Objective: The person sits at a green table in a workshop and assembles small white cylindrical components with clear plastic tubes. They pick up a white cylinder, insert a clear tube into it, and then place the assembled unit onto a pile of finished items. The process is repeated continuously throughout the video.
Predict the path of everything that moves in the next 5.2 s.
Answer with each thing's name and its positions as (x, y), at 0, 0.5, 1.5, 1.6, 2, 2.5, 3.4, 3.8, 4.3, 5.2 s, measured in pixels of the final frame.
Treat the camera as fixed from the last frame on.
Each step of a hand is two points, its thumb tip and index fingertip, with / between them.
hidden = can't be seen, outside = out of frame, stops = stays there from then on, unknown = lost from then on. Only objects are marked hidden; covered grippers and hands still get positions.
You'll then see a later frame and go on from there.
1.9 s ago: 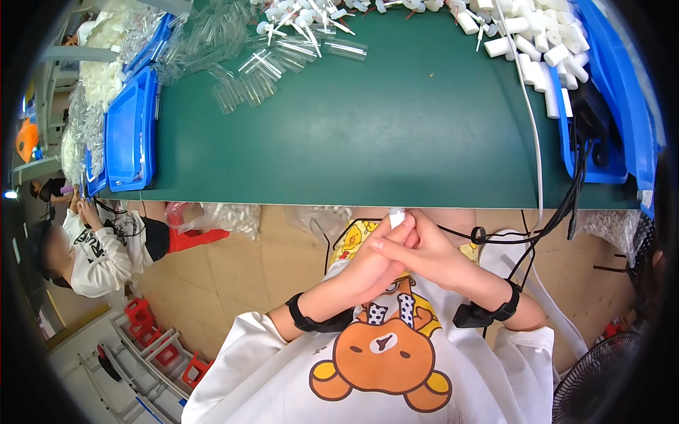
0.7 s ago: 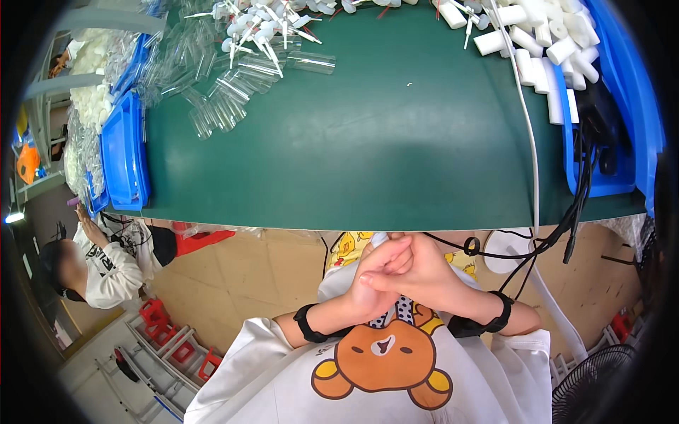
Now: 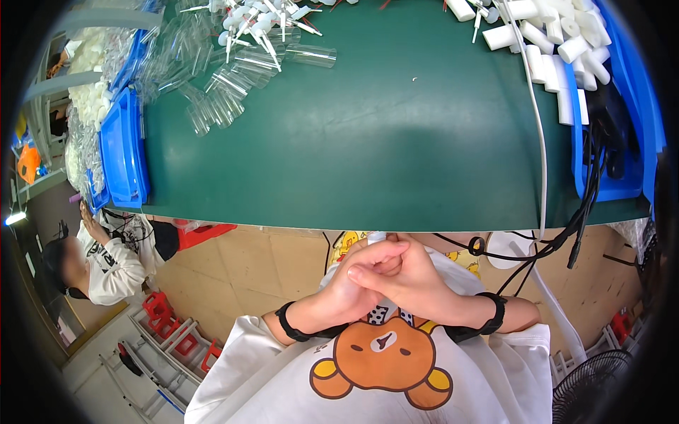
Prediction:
assembled white cylinder in clear tube with cap: (377, 238) (377, 236) (379, 234) (378, 234) (381, 226) (371, 342) (375, 354) (371, 359) (363, 340) (358, 347)
left hand: (393, 244)/(395, 253) (389, 244)/(395, 249) (398, 233)/(412, 241) (397, 231)/(413, 239) (399, 222)/(401, 235) (372, 348)/(364, 365) (386, 372)/(375, 376) (382, 377)/(367, 387) (388, 349)/(389, 365) (327, 322)/(402, 360)
right hand: (359, 263)/(366, 254) (356, 268)/(361, 252) (361, 269)/(367, 246) (361, 268)/(367, 247) (364, 261)/(370, 241) (402, 339)/(396, 322) (410, 373)/(404, 360) (366, 378)/(388, 374) (346, 365)/(375, 352) (349, 364)/(373, 332)

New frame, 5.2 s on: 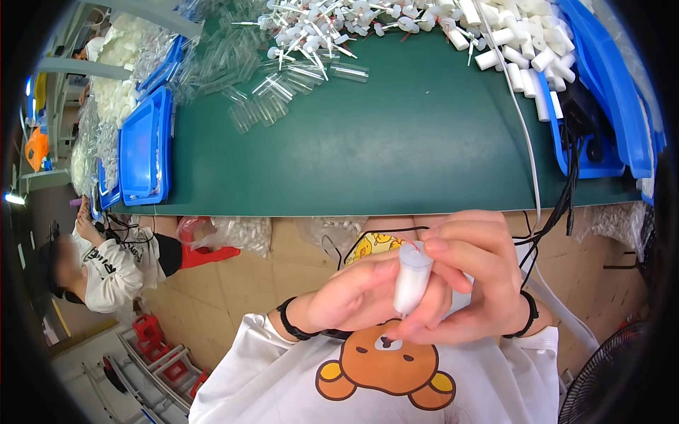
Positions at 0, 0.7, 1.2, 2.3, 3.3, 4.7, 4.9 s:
assembled white cylinder in clear tube with cap: (411, 280) (400, 265) (408, 260) (322, 229) hidden hidden hidden
clear plastic tube: (349, 72) (349, 72) (349, 72) (349, 72) (339, 76) (359, 121) (359, 121)
white cylinder: hidden hidden hidden hidden hidden (405, 63) (363, 129)
left hand: (386, 248)/(449, 295) (389, 224)/(409, 283) (375, 212)/(443, 267) (325, 234)/(316, 226) (374, 146)/(374, 143) (367, 150)/(381, 133) (360, 144)/(368, 128)
right hand: (396, 316)/(429, 245) (391, 293)/(421, 242) (397, 288)/(432, 228) (434, 270)/(440, 250) (364, 82)/(364, 70) (410, 82)/(420, 62) (368, 151)/(372, 133)

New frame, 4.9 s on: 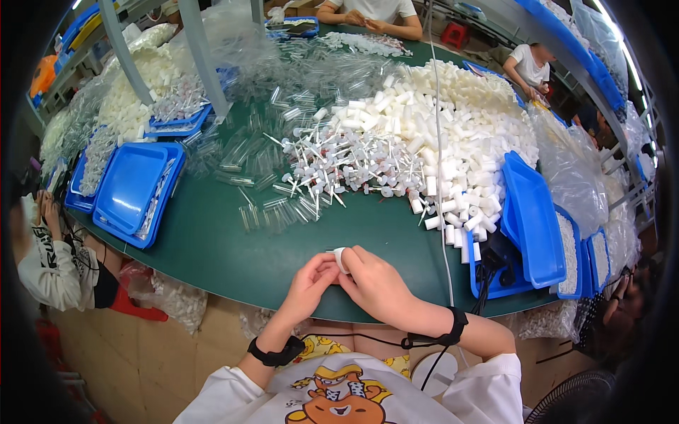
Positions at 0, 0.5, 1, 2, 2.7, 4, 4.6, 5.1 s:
white cylinder: (342, 260) (331, 265) (333, 271) (363, 292) (375, 305) (376, 307) (384, 312) (384, 309)
translucent cap with white stem and red wires: hidden hidden (395, 187) (390, 292) (384, 295) (385, 295) (399, 302) (400, 304)
left hand: (335, 268)/(342, 258) (331, 267)/(340, 261) (328, 272)/(336, 258) (363, 296)/(367, 273) (374, 303)/(382, 287) (375, 317)/(377, 297) (369, 324)/(388, 299) (378, 326)/(392, 300)
right hand: (344, 275)/(350, 264) (387, 209)/(396, 190) (394, 196)/(400, 183) (393, 300)/(384, 275) (383, 303)/(374, 282) (389, 300)/(385, 289) (401, 307)/(398, 293) (398, 312)/(403, 294)

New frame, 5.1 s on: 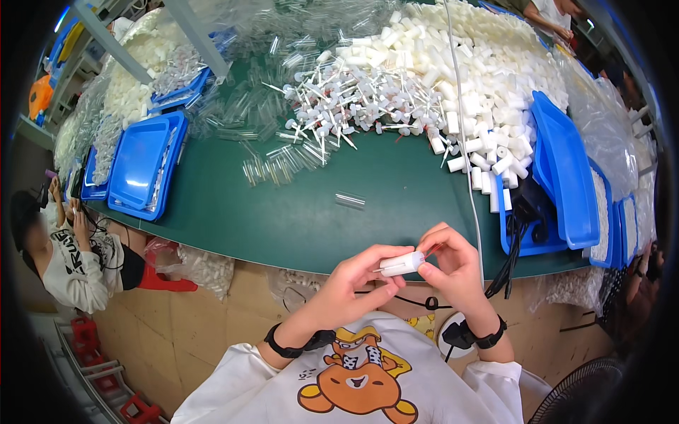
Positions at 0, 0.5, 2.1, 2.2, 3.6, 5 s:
clear plastic tube: (350, 201) (350, 201) (394, 257) (394, 256) (401, 272) (379, 281)
white cylinder: (399, 265) (404, 264) (420, 256) (420, 256) (406, 271) (380, 281)
translucent cap with white stem and red wires: (418, 260) (418, 263) (438, 256) (437, 256) (425, 263) (392, 273)
left hand: (392, 286)/(408, 254) (393, 260)/(395, 252) (400, 272)/(403, 242) (399, 271)/(401, 242) (407, 282)/(407, 260) (381, 259)/(387, 288)
right hand: (416, 269)/(421, 248) (398, 281)/(403, 250) (416, 265)/(422, 245) (415, 264)/(421, 246) (409, 272)/(406, 260) (363, 323)/(382, 245)

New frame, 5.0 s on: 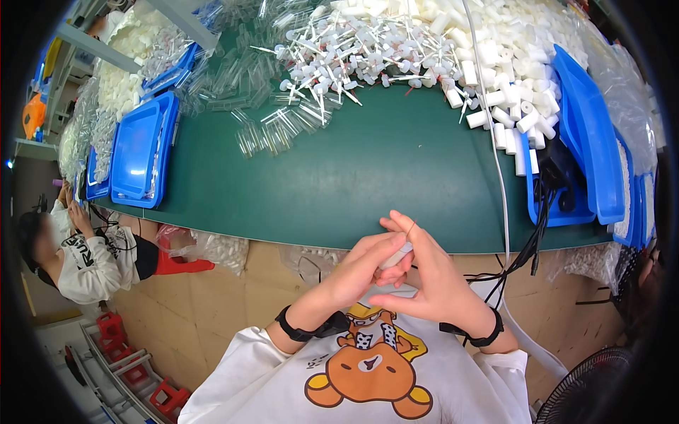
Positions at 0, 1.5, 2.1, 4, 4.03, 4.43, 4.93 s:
clear plastic tube: (394, 258) (386, 268) (383, 269) (374, 269) (375, 269) (374, 263) (373, 263)
white cylinder: (396, 257) (386, 267) (383, 268) (374, 268) (375, 268) (374, 262) (373, 262)
translucent cap with white stem and red wires: (408, 247) (388, 261) (385, 264) (374, 262) stops
left hand: (396, 231)/(404, 264) (389, 269)/(399, 276) (386, 269)/(394, 279) (376, 265)/(380, 281) (377, 265)/(378, 282) (378, 261)/(381, 275) (381, 259)/(389, 270)
right hand: (377, 304)/(396, 214) (371, 275)/(373, 260) (365, 269)/(368, 266) (373, 283)/(372, 268) (372, 283)/(372, 268) (356, 278)/(363, 261) (362, 272)/(360, 272)

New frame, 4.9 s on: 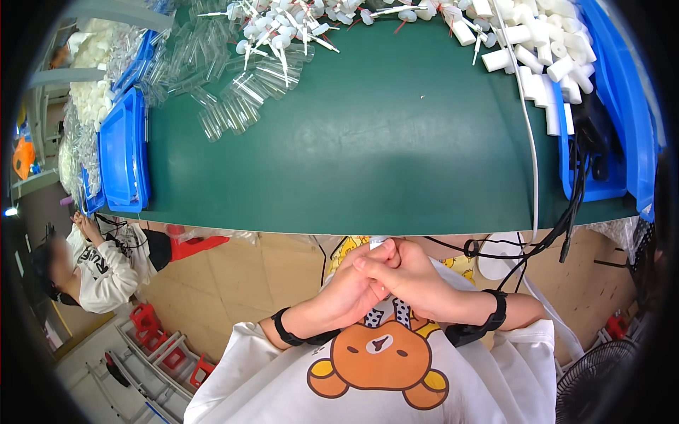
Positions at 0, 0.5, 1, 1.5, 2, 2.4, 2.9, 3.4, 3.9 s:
clear plastic tube: (376, 246) (376, 245) (380, 238) (381, 299) (382, 285) (382, 290) (399, 311) (400, 274) (403, 264)
white cylinder: (376, 245) (376, 244) (380, 236) (381, 299) (382, 285) (382, 290) (399, 311) (400, 274) (403, 264)
translucent cap with white stem and red wires: (377, 240) (378, 240) (382, 231) (382, 250) (383, 279) (385, 277) (403, 302) (401, 268) (404, 258)
left hand: (384, 241)/(395, 253) (390, 240)/(399, 254) (386, 237)/(388, 252) (387, 281)/(366, 311) (386, 292)/(361, 308) (386, 285)/(397, 298) (402, 321)/(403, 327) (408, 278)/(390, 303) (414, 265)/(400, 290)
right hand: (361, 261)/(362, 255) (362, 260)/(367, 257) (360, 263)/(368, 234) (398, 276)/(357, 277) (409, 263)/(350, 269) (456, 235)/(386, 245) (432, 249)/(375, 266) (437, 249)/(386, 282) (442, 236)/(410, 286)

